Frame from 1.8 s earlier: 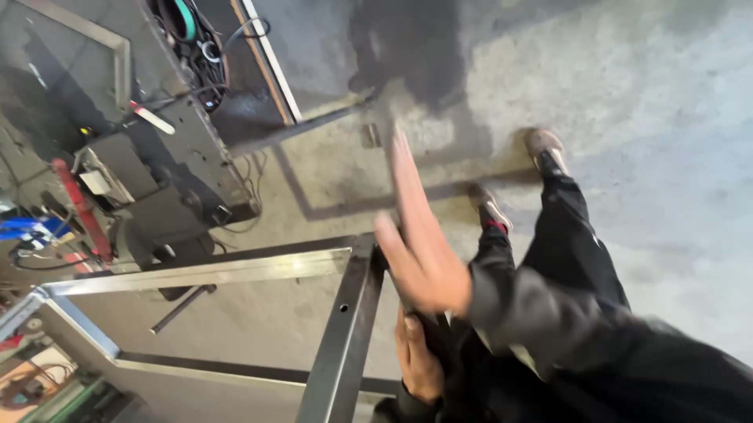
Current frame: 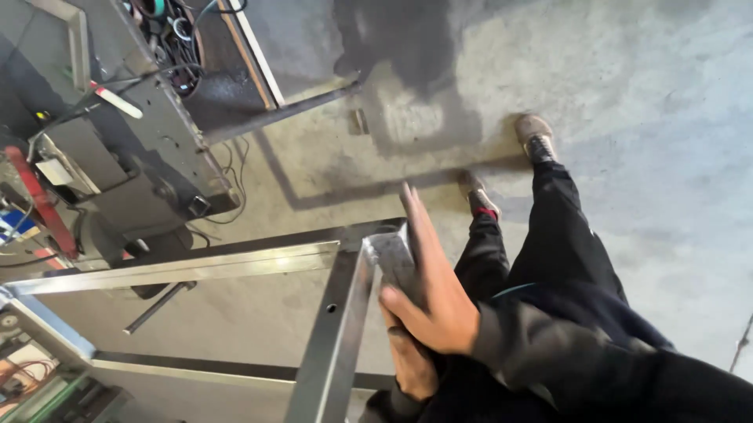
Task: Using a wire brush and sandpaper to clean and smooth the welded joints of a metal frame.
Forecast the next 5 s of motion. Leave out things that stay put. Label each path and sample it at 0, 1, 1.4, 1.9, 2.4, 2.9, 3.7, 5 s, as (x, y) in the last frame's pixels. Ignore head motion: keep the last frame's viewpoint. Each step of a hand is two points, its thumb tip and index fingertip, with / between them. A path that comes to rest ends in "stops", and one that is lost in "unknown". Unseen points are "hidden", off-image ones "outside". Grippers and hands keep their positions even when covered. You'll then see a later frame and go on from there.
welded square-tube metal frame: hidden (303, 307) (290, 285) (261, 277) (258, 269) (250, 278) (261, 285) (267, 281)
reddish-brown sandpaper piece: hidden (467, 368) (460, 327) (430, 281) (441, 294) (438, 302) (456, 318) (443, 284)
right hand: (384, 294)/(409, 203) (482, 384)/(465, 333) (455, 325)/(451, 301) (431, 287)/(411, 264) (438, 296)/(419, 287) (429, 284)/(429, 284) (438, 295)/(477, 293) (430, 278)/(449, 279)

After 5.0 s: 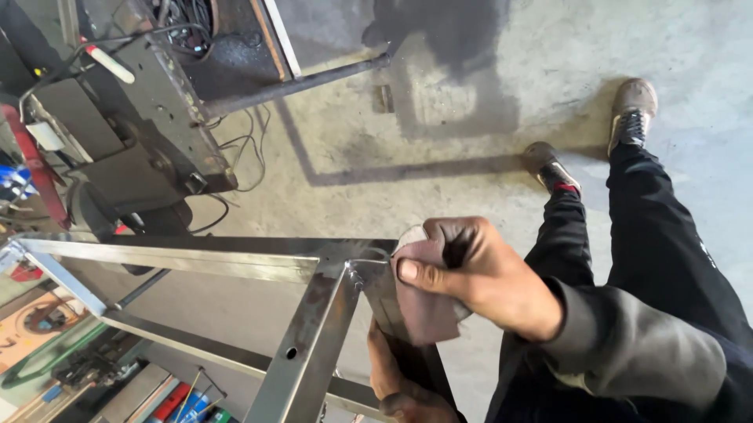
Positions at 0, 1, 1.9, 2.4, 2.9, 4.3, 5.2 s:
welded square-tube metal frame: (224, 258) (222, 255) (225, 267) (219, 265) (221, 261) (221, 259) (111, 358)
reddish-brown sandpaper piece: (425, 290) (427, 296) (430, 315) (415, 297) (413, 288) (429, 308) (608, 307)
left hand: (413, 364)/(397, 306) (397, 357)/(391, 301) (414, 343)/(392, 297) (401, 373)/(395, 304) (393, 395)/(397, 310) (387, 378)/(387, 305) outside/(377, 349)
right hand: (411, 281)/(434, 285) (410, 293)/(456, 298) (410, 287)/(419, 297) (405, 281)/(431, 291) (406, 282)/(457, 289) (415, 288)/(412, 296) (590, 300)/(603, 274)

